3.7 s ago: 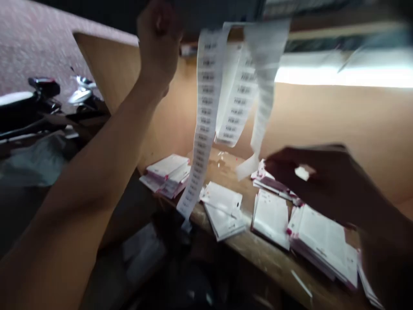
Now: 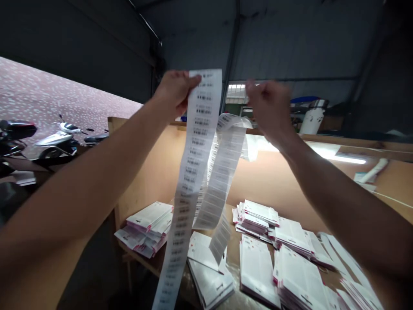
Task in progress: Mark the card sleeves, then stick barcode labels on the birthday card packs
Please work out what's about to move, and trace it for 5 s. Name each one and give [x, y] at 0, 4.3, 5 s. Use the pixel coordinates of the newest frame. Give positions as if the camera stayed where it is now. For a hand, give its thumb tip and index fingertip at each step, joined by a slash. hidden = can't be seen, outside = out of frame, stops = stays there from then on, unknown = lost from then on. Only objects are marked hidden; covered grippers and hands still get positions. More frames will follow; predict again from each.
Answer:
long barcode label strip: [190, 172] [155, 208] [155, 208]
left hand: [205, 79]/[196, 82] [172, 201]/[159, 179] [216, 268]/[214, 247]

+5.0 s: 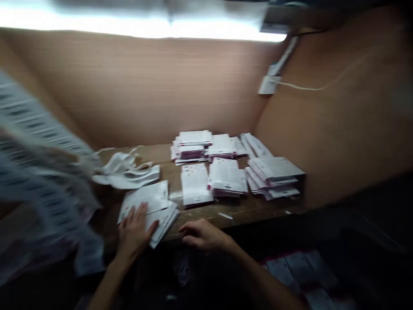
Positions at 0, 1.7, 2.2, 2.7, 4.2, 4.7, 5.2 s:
stack of birthday card packs: [150, 209] [150, 209] [150, 209] [150, 209] [139, 230] [131, 253] [141, 256]
white paper band: hidden [250, 144] [227, 142] [185, 137] [183, 187] [189, 183] [173, 191]
left hand: [156, 218]/[150, 202] [153, 217]/[150, 211] [155, 217]/[151, 210] [161, 223]/[160, 212] [133, 238]/[133, 231] [122, 258]/[119, 250] [127, 268]/[130, 267]
right hand: [187, 239]/[181, 233] [256, 153]/[256, 151] unknown

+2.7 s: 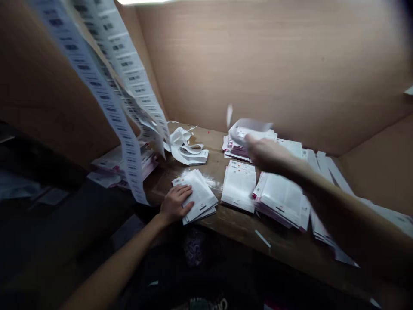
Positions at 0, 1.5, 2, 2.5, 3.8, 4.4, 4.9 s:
stack of birthday card packs: [196, 195] [176, 199] [165, 214] [175, 225] [162, 217] [166, 222] [176, 234]
white paper band: [250, 127] [225, 181] [230, 177] [214, 179] [222, 145] [190, 199] [179, 225]
left hand: [192, 202]/[195, 192] [171, 204]/[171, 196] [159, 214]/[158, 206] [161, 226]/[164, 228] [153, 212]/[153, 203] [161, 219]/[158, 208] [166, 231]/[172, 216]

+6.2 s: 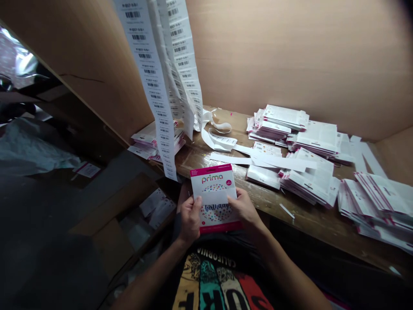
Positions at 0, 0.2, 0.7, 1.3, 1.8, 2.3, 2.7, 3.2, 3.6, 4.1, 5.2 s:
long barcode label strip: [153, 86] [153, 86] [153, 86] [159, 74] [199, 55] [203, 51] [194, 88] stops
stack of birthday card packs: [216, 199] [212, 198] [174, 195] [168, 149] [196, 141] [201, 145] [190, 146] [187, 174] [211, 203] outside hidden
white paper band: [215, 198] [211, 197] [174, 191] [165, 145] [194, 136] [199, 140] [188, 144] [184, 172] [209, 201] outside hidden
small barcode sticker: hidden hidden hidden hidden hidden [223, 188] [251, 190] [194, 171] [218, 200] outside hidden
left hand: [201, 197]/[205, 197] [201, 198]/[202, 192] [171, 195]/[171, 189] [164, 150]/[160, 144] [198, 138]/[188, 130] [203, 143]/[192, 136] [192, 146]/[185, 141] [188, 176]/[184, 170] [213, 200]/[203, 189] [244, 230]/[241, 223] [261, 167]/[256, 167]
right hand: [220, 196]/[217, 192] [217, 196]/[214, 191] [181, 182]/[180, 180] [186, 186]/[188, 184] [219, 191]/[226, 180] [224, 186]/[222, 186] [244, 195]/[245, 195] [201, 164]/[209, 158] [234, 202]/[227, 197] outside [266, 186]/[271, 183]

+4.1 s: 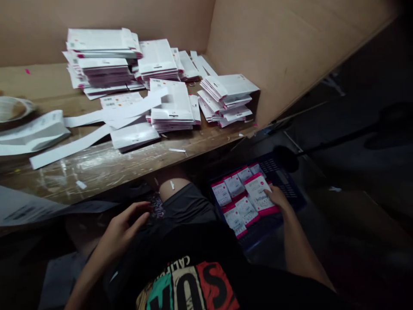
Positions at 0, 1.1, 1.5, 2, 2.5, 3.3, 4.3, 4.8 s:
stack of birthday card packs: [129, 122] [128, 130] [109, 159] [83, 154] [2, 289] [39, 259] outside [40, 265]
white paper band: [71, 147] [71, 147] [71, 147] [71, 147] [71, 147] [127, 169] [78, 199] [88, 235]
left hand: [150, 215]/[151, 207] [124, 135]/[119, 139] [96, 162]/[101, 170] [74, 181]/[66, 160] outside/[3, 276] [20, 271]/[22, 254] outside [17, 289]/[30, 257]
right hand: [260, 188]/[262, 191] [142, 152]/[148, 144] [136, 166]/[121, 151] [92, 169]/[94, 159] unknown

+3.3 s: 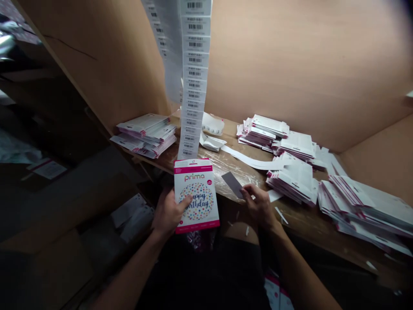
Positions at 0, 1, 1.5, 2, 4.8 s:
stack of birthday card packs: [196, 195] [185, 192] [203, 200] [225, 203] [259, 250]
white paper band: [235, 185] [214, 182] [204, 204] [201, 192] hidden
left hand: [194, 194]/[188, 186] [183, 192]/[177, 185] [201, 202]/[197, 192] unknown
right hand: [242, 189]/[242, 192] [224, 155]/[227, 156] [214, 200]/[211, 195] [238, 206]/[233, 201] unknown

